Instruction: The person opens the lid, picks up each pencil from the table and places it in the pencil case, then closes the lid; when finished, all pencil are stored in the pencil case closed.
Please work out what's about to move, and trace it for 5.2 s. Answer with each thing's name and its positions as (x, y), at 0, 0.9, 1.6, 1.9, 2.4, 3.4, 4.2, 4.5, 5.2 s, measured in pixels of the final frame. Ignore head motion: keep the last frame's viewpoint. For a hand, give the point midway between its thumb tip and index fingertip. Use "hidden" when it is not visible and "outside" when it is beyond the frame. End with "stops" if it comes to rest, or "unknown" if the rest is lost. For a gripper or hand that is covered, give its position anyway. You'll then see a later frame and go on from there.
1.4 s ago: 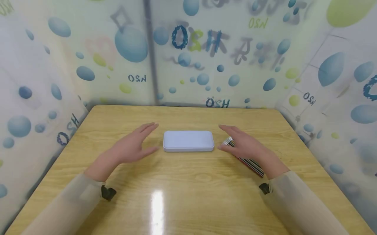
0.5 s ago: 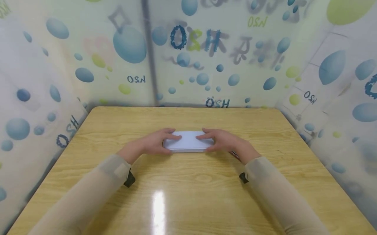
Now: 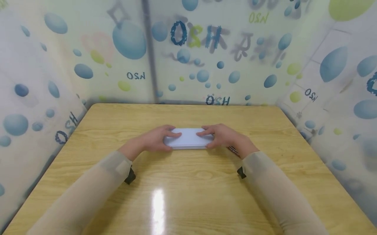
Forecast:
left hand: (173, 141) (173, 142) (168, 139) (167, 136) (166, 129) (164, 116) (163, 118) (164, 120) (163, 123)
right hand: (198, 140) (199, 141) (203, 137) (210, 137) (208, 144) (203, 143) stops

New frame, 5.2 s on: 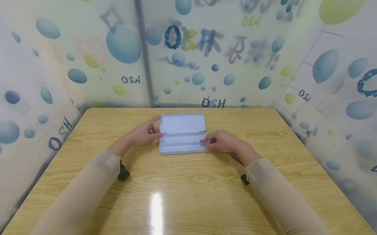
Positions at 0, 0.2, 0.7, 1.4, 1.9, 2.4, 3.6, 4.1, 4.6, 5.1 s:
left hand: (159, 126) (160, 136) (161, 142) stops
right hand: (200, 145) (200, 146) (200, 146) (199, 146) (216, 139) (239, 145) stops

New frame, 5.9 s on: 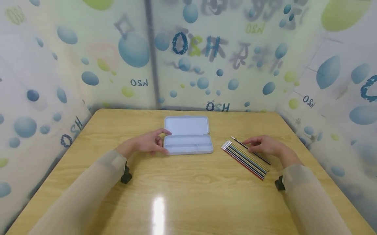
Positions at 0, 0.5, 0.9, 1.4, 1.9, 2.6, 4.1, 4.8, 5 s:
dark pencil: (250, 150) (251, 149) (251, 148) (248, 138) (231, 133) (206, 134) (189, 142) stops
right hand: (242, 147) (243, 146) (243, 145) (241, 137) (225, 133) (200, 134) (182, 141) (198, 137) (210, 137)

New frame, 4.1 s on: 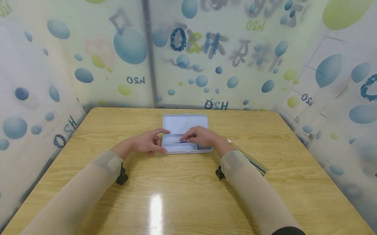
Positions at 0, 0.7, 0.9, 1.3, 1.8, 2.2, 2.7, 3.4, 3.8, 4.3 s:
yellow pencil: (248, 155) (248, 155) (248, 155) (248, 155) (248, 155) (248, 155) (248, 154) (248, 152) (248, 150) (247, 147)
right hand: (181, 141) (197, 136) (209, 137) (227, 142) (238, 147) (238, 148) (238, 148) (239, 146) stops

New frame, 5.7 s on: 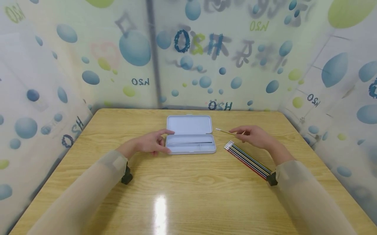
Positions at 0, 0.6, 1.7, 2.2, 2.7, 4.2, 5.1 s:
yellow pencil: (237, 135) (216, 133) (191, 138) (189, 141) stops
right hand: (230, 134) (210, 134) (185, 140) (182, 141) (193, 137) (244, 149) (244, 150)

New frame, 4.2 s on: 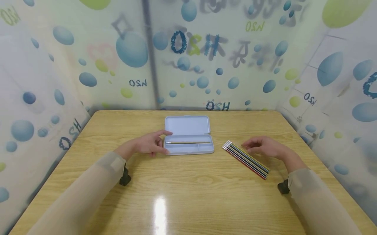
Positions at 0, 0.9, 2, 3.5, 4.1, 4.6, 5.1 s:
yellow pencil: (249, 155) (250, 156) (249, 150) (236, 137) (215, 134) (200, 135) (191, 138)
right hand: (242, 149) (241, 150) (241, 148) (229, 136) (210, 134) (196, 136) (187, 138)

